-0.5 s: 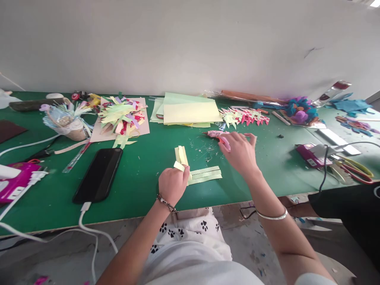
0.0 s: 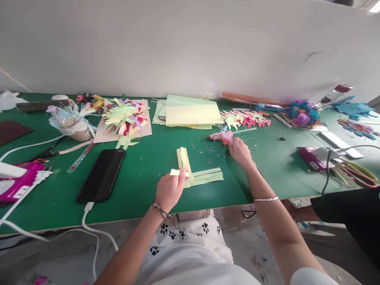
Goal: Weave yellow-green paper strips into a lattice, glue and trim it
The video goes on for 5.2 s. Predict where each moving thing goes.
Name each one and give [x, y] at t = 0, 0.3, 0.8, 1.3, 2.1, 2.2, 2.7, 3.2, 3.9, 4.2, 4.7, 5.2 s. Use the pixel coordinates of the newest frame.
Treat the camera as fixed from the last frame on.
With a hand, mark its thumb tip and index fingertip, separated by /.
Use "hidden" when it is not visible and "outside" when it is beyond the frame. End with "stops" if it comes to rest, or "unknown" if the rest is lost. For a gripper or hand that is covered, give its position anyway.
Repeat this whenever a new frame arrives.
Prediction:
pink hot glue gun: [224, 138] [233, 140] [214, 163] [212, 164] [226, 163] [228, 162] [236, 162] [240, 162] [249, 160] [247, 143] [230, 145] [230, 145]
yellow-green paper strip lattice: [195, 172] [195, 171] [192, 173] [192, 173] [194, 172] [194, 172] [194, 172] [194, 173] [195, 172] [194, 172] [185, 165] [194, 171]
left hand: [183, 170]/[188, 174] [181, 170]/[187, 175] [179, 169]/[186, 175] [179, 170]/[186, 175] [180, 170]/[186, 175] [179, 170]/[186, 175] [180, 171]/[186, 175] [180, 170]/[186, 175] [181, 170]/[186, 175] [180, 171]/[186, 175] [187, 178]/[186, 182] [189, 182]/[189, 178]
right hand: [231, 143]/[232, 143] [233, 154]/[237, 145] [218, 175]/[223, 165] [220, 175]/[222, 167] [236, 173]/[236, 165] [238, 173]/[238, 165] [240, 174]/[245, 163] [247, 173]/[249, 163] [254, 173]/[258, 163] [245, 156]/[253, 148] [175, 183]/[174, 160] [212, 163]/[209, 160]

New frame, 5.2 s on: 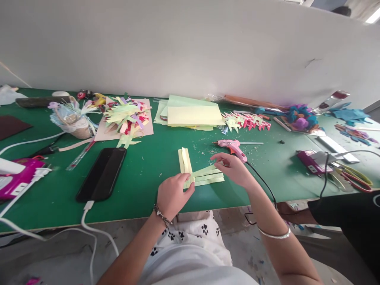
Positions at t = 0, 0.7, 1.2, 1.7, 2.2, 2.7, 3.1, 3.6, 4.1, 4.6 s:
right hand: [215, 164]/[211, 161] [220, 169]/[216, 166] [221, 170]/[215, 166] [220, 169]/[214, 166] [224, 169]/[217, 164] [202, 183]/[197, 177] [201, 184]/[196, 177] [209, 181]/[204, 176] [212, 180]/[208, 175] [217, 178]/[213, 175]

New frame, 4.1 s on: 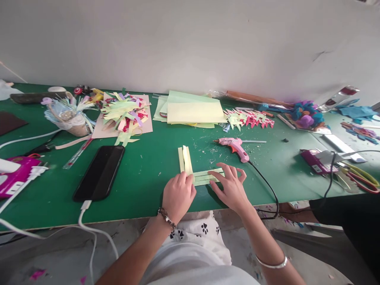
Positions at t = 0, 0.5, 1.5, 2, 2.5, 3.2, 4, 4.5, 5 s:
yellow-green paper strip lattice: [195, 172] [195, 171] [195, 173] [195, 173] [190, 170] [187, 165] [182, 174] stops
left hand: [188, 184]/[192, 181] [188, 184]/[192, 181] [185, 180]/[189, 170] [173, 172]/[173, 171] [186, 183]/[186, 165] [181, 178]/[182, 165] [174, 174]/[175, 168] [182, 156]/[180, 152] [177, 161]/[176, 164]
right hand: [212, 180]/[209, 175] [218, 178]/[214, 174] [233, 172]/[230, 168] [222, 172]/[223, 176] [198, 186]/[195, 161] [195, 176]/[186, 159] [189, 189]/[181, 170] [188, 190]/[182, 178] [187, 186]/[183, 175]

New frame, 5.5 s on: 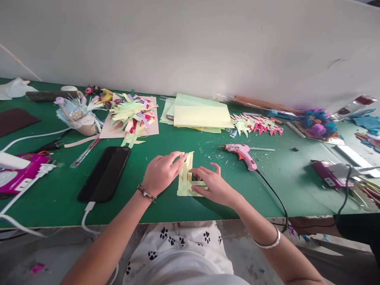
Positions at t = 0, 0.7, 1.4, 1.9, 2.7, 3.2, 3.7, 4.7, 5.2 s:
pink hot glue gun: [241, 152] [239, 150] [213, 157] [203, 164] [203, 162] [205, 160] [203, 162] [205, 150] [206, 145]
left hand: [181, 163]/[187, 157] [182, 205]/[191, 207] [182, 203]/[190, 205] stops
right hand: [194, 186]/[190, 175] [244, 154]/[250, 157] [218, 170]/[226, 167] [210, 174]/[213, 169] [213, 169]/[214, 167] [214, 168]/[215, 167] [215, 169]/[214, 168] [215, 157]/[214, 155] [215, 153]/[214, 151]

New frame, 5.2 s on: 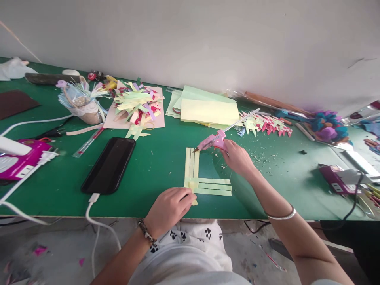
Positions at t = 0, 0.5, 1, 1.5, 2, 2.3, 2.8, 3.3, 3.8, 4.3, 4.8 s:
pink hot glue gun: [214, 141] [214, 140] [242, 129] [249, 149] stops
yellow-green paper strip lattice: [199, 180] [200, 180] [199, 180] [200, 179] [200, 179] [199, 179] [199, 178] [199, 179] [194, 172] [197, 178] [198, 178]
left hand: [188, 198]/[195, 200] [188, 199]/[195, 201] [188, 199]/[196, 200] [191, 186]/[198, 185] [186, 178]/[190, 174] [187, 184]/[192, 184] [188, 185]/[191, 187] stops
right hand: [223, 150]/[222, 148] [224, 148]/[222, 147] [238, 141]/[244, 139] [215, 179]/[211, 158] [199, 159]/[197, 162] [197, 152]/[197, 154] [196, 150]/[197, 151] [200, 148]/[197, 149] [199, 175]/[192, 179] [198, 164]/[191, 168] [198, 155]/[191, 157]

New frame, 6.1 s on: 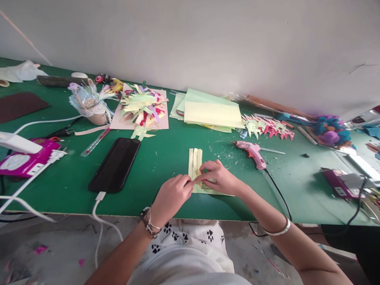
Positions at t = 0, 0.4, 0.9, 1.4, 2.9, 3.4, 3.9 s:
yellow-green paper strip lattice: [197, 173] [198, 177] [201, 178] [201, 179] [205, 176] [227, 162] [196, 162]
left hand: [190, 186]/[193, 186] [190, 186]/[192, 188] [190, 186]/[191, 189] [190, 186]/[191, 189] [196, 184]/[192, 189] [210, 155]/[203, 158] [186, 152]/[183, 154]
right hand: [203, 179]/[194, 182] [202, 172]/[195, 176] [201, 164]/[195, 168] [200, 164]/[195, 168] [244, 170]/[234, 172] [284, 185]/[273, 183] [281, 188]/[270, 187]

